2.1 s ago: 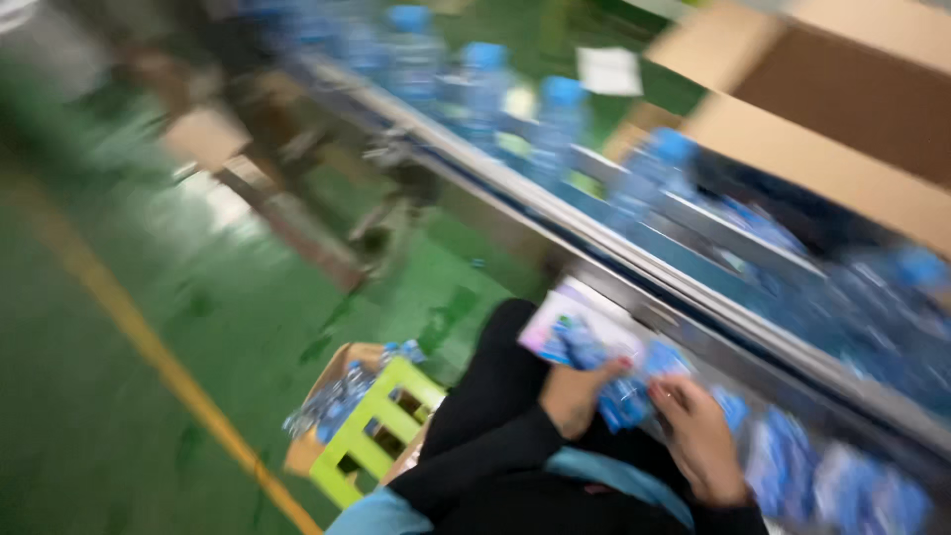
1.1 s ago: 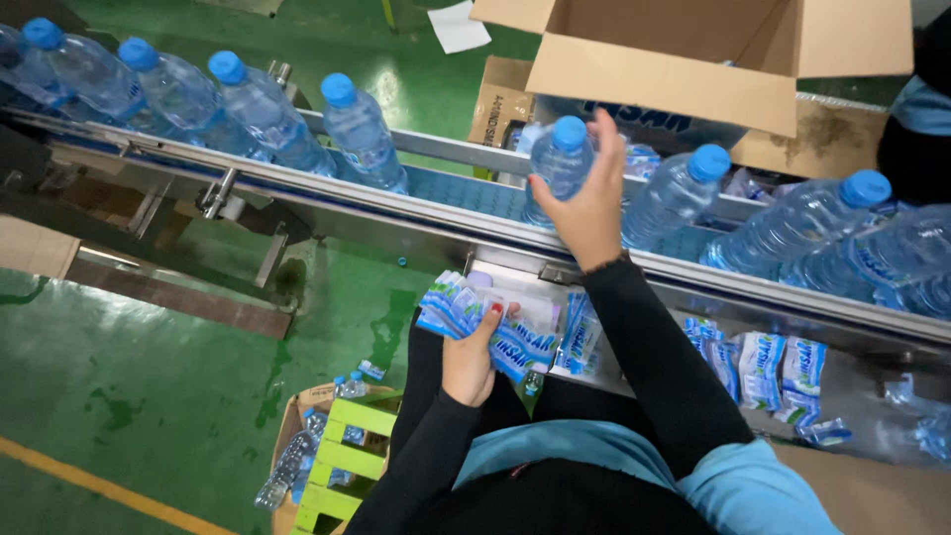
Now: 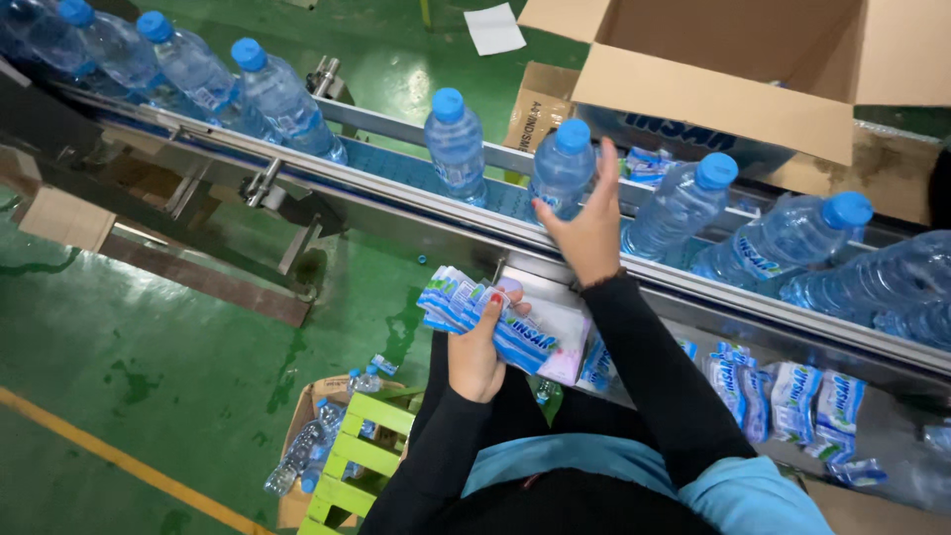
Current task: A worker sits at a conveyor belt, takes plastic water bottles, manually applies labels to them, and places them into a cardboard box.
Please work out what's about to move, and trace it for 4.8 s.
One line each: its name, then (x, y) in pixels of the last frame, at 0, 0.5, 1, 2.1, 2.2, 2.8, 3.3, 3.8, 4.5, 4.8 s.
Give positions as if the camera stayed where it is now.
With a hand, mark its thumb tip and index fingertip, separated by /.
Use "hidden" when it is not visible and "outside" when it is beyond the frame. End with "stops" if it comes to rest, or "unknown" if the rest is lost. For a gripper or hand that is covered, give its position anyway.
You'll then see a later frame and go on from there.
stack of blue bottle labels: (483, 318) (478, 307) (472, 308) (465, 296) (461, 297) (435, 301) (505, 291) (473, 294) (505, 294) (501, 297)
blue sleeve label: (554, 193) (303, 123) (303, 123) (303, 123) (303, 123) hidden hidden hidden hidden hidden
blue sleeve label: hidden (523, 283) (547, 129) (393, 146) (393, 146) hidden hidden hidden hidden hidden
blue sleeve label: hidden hidden hidden (615, 224) (661, 152) (582, 206) hidden hidden hidden hidden
blue sleeve label: hidden hidden hidden hidden hidden hidden (747, 165) (657, 223) hidden hidden
blue sleeve label: hidden hidden hidden hidden hidden hidden hidden hidden (564, 320) (668, 283)
left hand: (501, 301)/(502, 291) (504, 286)/(494, 283) (479, 289)/(481, 272) (478, 276)/(477, 263) (475, 284)/(476, 263) (467, 276)/(470, 284) (521, 286)/(524, 270) (503, 279)/(494, 277) (551, 288)/(534, 287) (519, 288)/(521, 276)
right hand: (542, 202)/(612, 145) (538, 321)/(555, 283) (551, 136)/(572, 151) (644, 217)/(635, 225) (668, 155)/(661, 168) (494, 300)/(505, 271) (746, 182)/(736, 197) (558, 242)/(605, 212) (573, 312)/(575, 317) (676, 270)/(681, 278)

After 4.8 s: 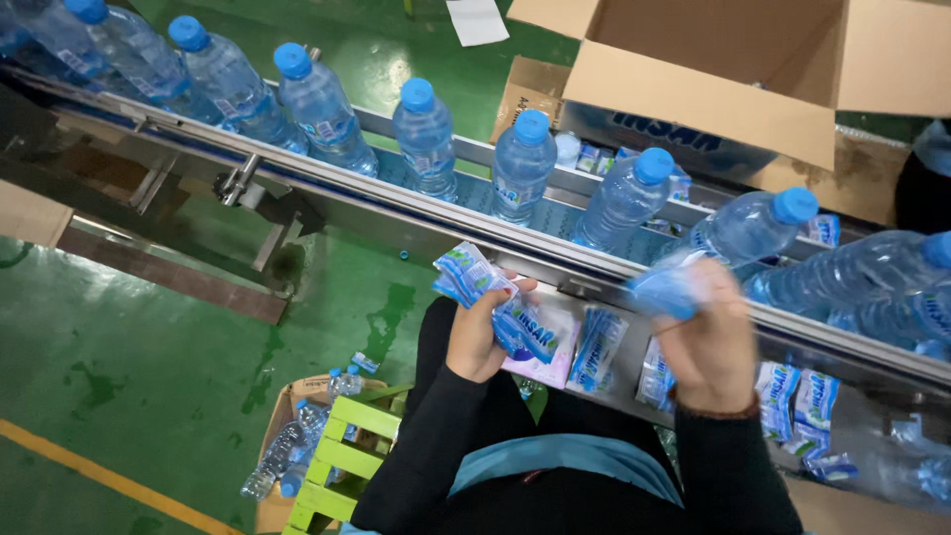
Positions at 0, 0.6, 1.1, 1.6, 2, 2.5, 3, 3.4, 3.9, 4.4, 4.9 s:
stack of blue bottle labels: (493, 297) (437, 288) (412, 294) (388, 305) (449, 282) (438, 283) (443, 284) (470, 287) (453, 288) (461, 286) (466, 284)
blue sleeve label: hidden (547, 296) (472, 121) (410, 158) hidden hidden hidden hidden hidden hidden hidden
blue sleeve label: hidden hidden hidden hidden (498, 300) (508, 153) (438, 162) hidden hidden hidden hidden
blue sleeve label: hidden hidden hidden hidden hidden hidden (488, 295) (607, 139) (509, 182) hidden hidden
blue sleeve label: hidden hidden hidden hidden hidden hidden hidden hidden hidden (571, 280) (580, 195)
left hand: (511, 289)/(513, 275) (456, 275)/(462, 260) (431, 281)/(435, 265) (415, 279)/(412, 277) (474, 273)/(469, 267) (453, 274)/(450, 254) (479, 278)/(466, 270) (485, 277)/(490, 262) (472, 276)/(471, 265) (489, 280)/(484, 259) (492, 273)/(495, 265)
right hand: (674, 274)/(679, 282) (579, 266)/(573, 292) (462, 141)/(507, 100) (421, 240)/(454, 190) (516, 286)/(515, 282) (491, 162)/(533, 134) (509, 289)/(510, 285) (625, 155)/(631, 164) (498, 194)/(563, 127) (607, 264)/(600, 272) (558, 204)/(636, 152)

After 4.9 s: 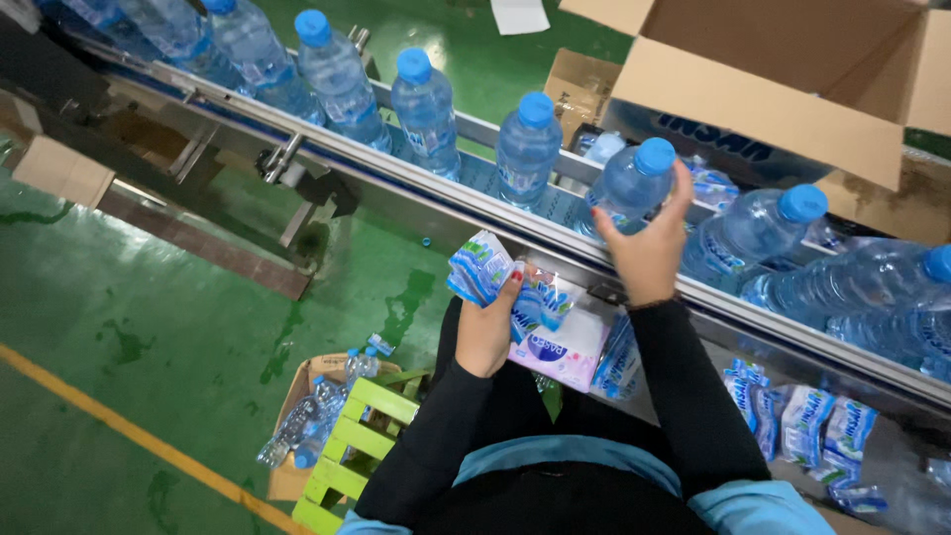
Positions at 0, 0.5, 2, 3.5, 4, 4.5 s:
stack of blue bottle labels: (498, 282) (509, 279) (599, 304) (610, 310) (620, 313) (633, 311)
blue sleeve label: hidden hidden hidden (777, 248) (680, 237) hidden
blue sleeve label: hidden hidden hidden hidden (717, 323) (761, 382)
left hand: (525, 274)/(529, 265) (558, 283)/(548, 265) (617, 305)/(634, 295) (645, 308)/(647, 301) (656, 317)/(646, 323) (653, 312)/(667, 300)
right hand: (600, 209)/(688, 161) (626, 300)/(624, 305) outside (751, 260)/(872, 244) (769, 403)/(768, 347) (833, 399)/(822, 403)

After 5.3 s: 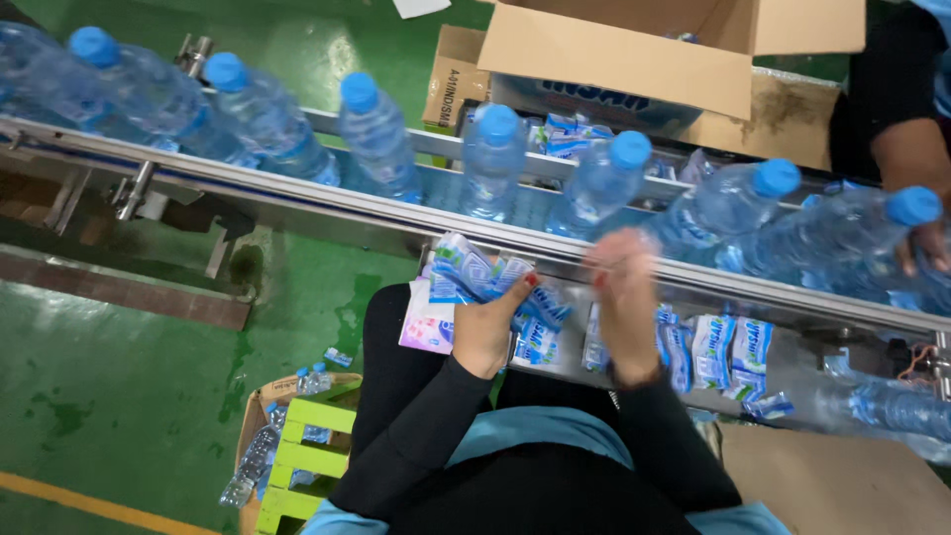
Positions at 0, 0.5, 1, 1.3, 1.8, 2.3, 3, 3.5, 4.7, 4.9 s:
stack of blue bottle labels: (490, 282) (505, 280) (495, 281) (482, 277) (541, 151) (355, 147) (439, 367) (641, 358) (417, 298) (373, 311)
clear water bottle with blue cap: hidden hidden (660, 202) (660, 202) (583, 175) (472, 145) (766, 432) outside hidden hidden
blue sleeve label: hidden (901, 260) (849, 224) (723, 238) (888, 272) (731, 195) hidden hidden hidden hidden
blue sleeve label: hidden hidden hidden hidden hidden hidden hidden hidden (502, 345) (484, 290)
left hand: (538, 276)/(525, 268) (549, 291)/(534, 284) (544, 292)/(531, 286) (536, 288)/(530, 284) (579, 193)/(536, 134) (462, 140)/(418, 121) (575, 400)/(512, 341) (695, 391)/(707, 382) (479, 325)/(457, 305) (400, 299)/(412, 290)
right hand: (578, 268)/(614, 240) (949, 286)/(906, 297) (874, 231)/(850, 284) (745, 232)/(740, 268) (915, 283)/(890, 297) (720, 206)/(798, 168) (591, 353)/(662, 250) (911, 422)/outside (496, 349)/(499, 343) (501, 265)/(502, 281)

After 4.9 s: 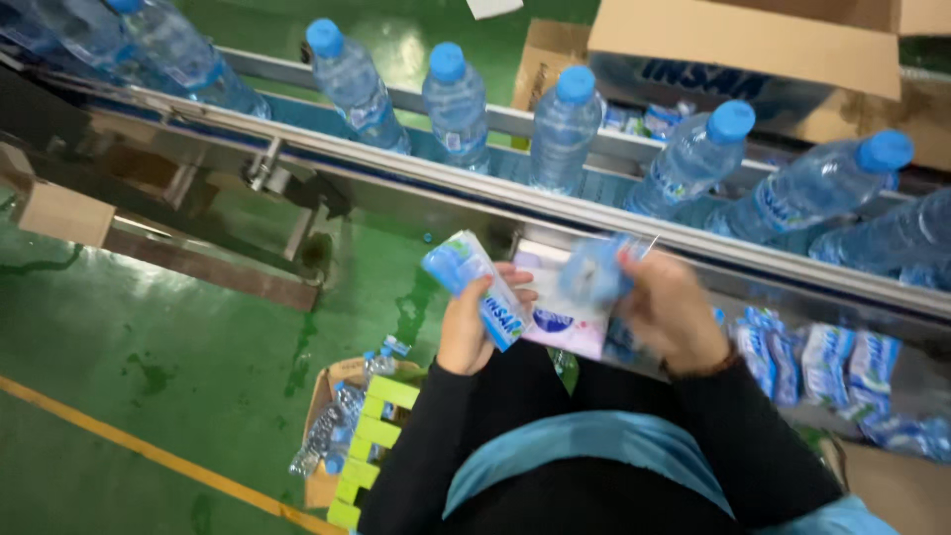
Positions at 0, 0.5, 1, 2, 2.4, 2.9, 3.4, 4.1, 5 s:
stack of blue bottle labels: (475, 287) (440, 284) (489, 275) (532, 278) (515, 274) (482, 282) (478, 266) (468, 274) (505, 273)
blue sleeve label: (597, 270) (491, 136) hidden hidden hidden hidden hidden hidden hidden
blue sleeve label: hidden hidden (537, 298) (643, 92) (567, 38) (487, 132) hidden hidden hidden
blue sleeve label: hidden hidden hidden hidden hidden hidden (554, 250) (521, 146) hidden
left hand: (504, 277)/(513, 269) (460, 270)/(467, 262) (525, 271)/(518, 262) (544, 269)/(551, 261) (531, 269)/(537, 258) (499, 269)/(502, 257) (505, 252)/(504, 243) (489, 259)/(494, 251) (523, 257)/(532, 248)
right hand: (617, 246)/(618, 262) (473, 145)/(522, 75) (551, 290)/(551, 281) (623, 132)/(647, 108) (581, 60)/(582, 65) (477, 143)/(515, 67) (577, 241)/(574, 245) (501, 158)/(569, 77) (608, 137)/(655, 124)

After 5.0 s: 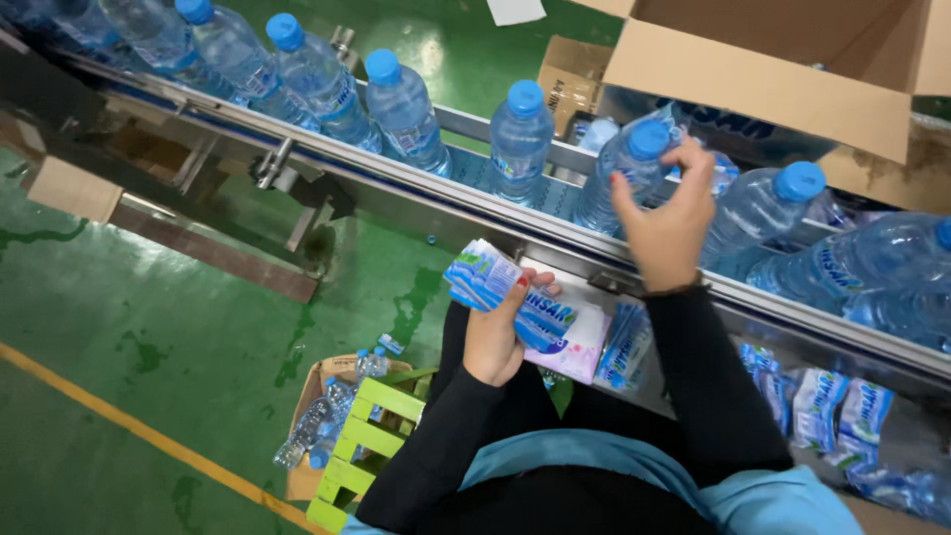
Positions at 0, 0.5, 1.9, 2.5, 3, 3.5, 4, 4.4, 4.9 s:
stack of blue bottle labels: (505, 294) (490, 296) (447, 289) (387, 305) (361, 299) (313, 287) (348, 252) (333, 266) (387, 254)
blue sleeve label: (642, 152) (549, 176) hidden hidden hidden hidden hidden hidden hidden
blue sleeve label: hidden hidden (457, 62) (366, 15) (275, 43) (233, 88) hidden hidden hidden
blue sleeve label: hidden hidden hidden hidden hidden hidden (442, 55) (343, 114) hidden
left hand: (525, 280)/(535, 271) (511, 283)/(514, 273) (458, 276)/(466, 267) (394, 290)/(401, 281) (367, 285)/(376, 278) (327, 259)/(329, 256) (356, 241)/(368, 226) (347, 245)/(351, 238) (395, 236)/(412, 226)
right hand: (619, 171)/(667, 164) (532, 194)/(610, 121) (502, 51)/(498, 51) outside (284, 45)/(289, 24) (279, 191)/(306, 136) (439, 81)/(453, 111) (331, 134)/(373, 62) (501, 171)/(507, 190)

